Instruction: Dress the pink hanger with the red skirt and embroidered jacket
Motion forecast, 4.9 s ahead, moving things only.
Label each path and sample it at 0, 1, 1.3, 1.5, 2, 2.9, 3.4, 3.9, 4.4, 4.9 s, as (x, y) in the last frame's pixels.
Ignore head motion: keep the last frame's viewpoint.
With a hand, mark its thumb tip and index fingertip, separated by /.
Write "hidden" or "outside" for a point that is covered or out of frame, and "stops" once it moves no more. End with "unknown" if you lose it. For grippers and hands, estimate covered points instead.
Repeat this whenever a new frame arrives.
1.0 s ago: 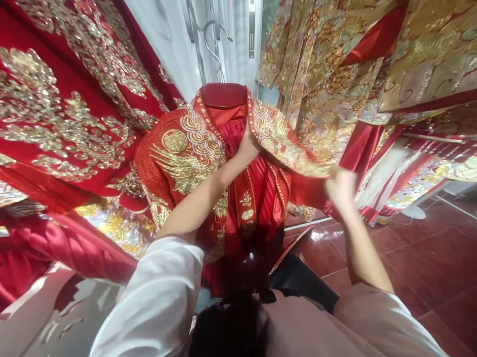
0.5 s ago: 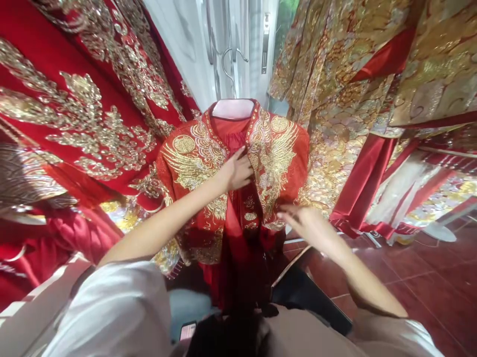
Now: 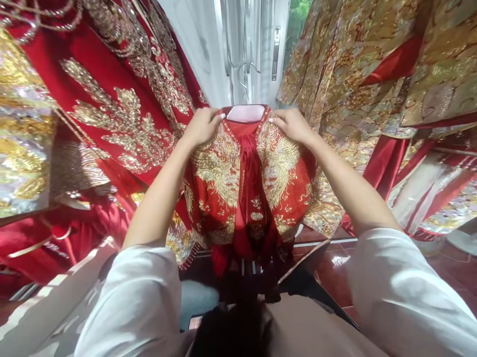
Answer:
red jacket with gold embroidery: (250, 178) (249, 178) (251, 174) (250, 174) (251, 178) (252, 169) (252, 168) (252, 169) (254, 172) (254, 173)
left hand: (227, 116)/(220, 126) (207, 138)/(199, 132) (228, 199)/(224, 190) (222, 208)/(227, 212) unknown
right hand: (268, 118)/(270, 123) (295, 140)/(300, 133) (287, 200)/(287, 188) (290, 206)/(286, 200) (260, 204)/(261, 195) (257, 226)/(254, 219) unknown

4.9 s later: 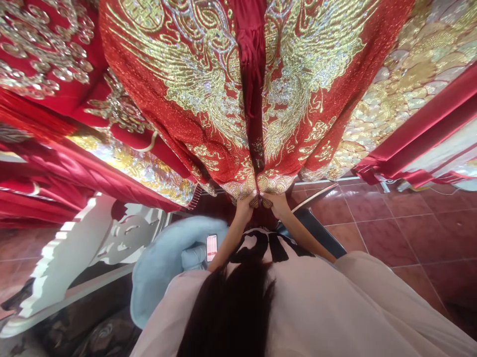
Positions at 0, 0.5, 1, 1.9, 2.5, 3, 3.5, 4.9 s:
right hand: (259, 195)/(266, 185) (258, 194)/(264, 187) (257, 192)/(263, 184) (254, 198)/(258, 200) (259, 192)/(257, 194) (254, 188)/(255, 191) (255, 181)/(255, 186) (256, 37)/(259, 35)

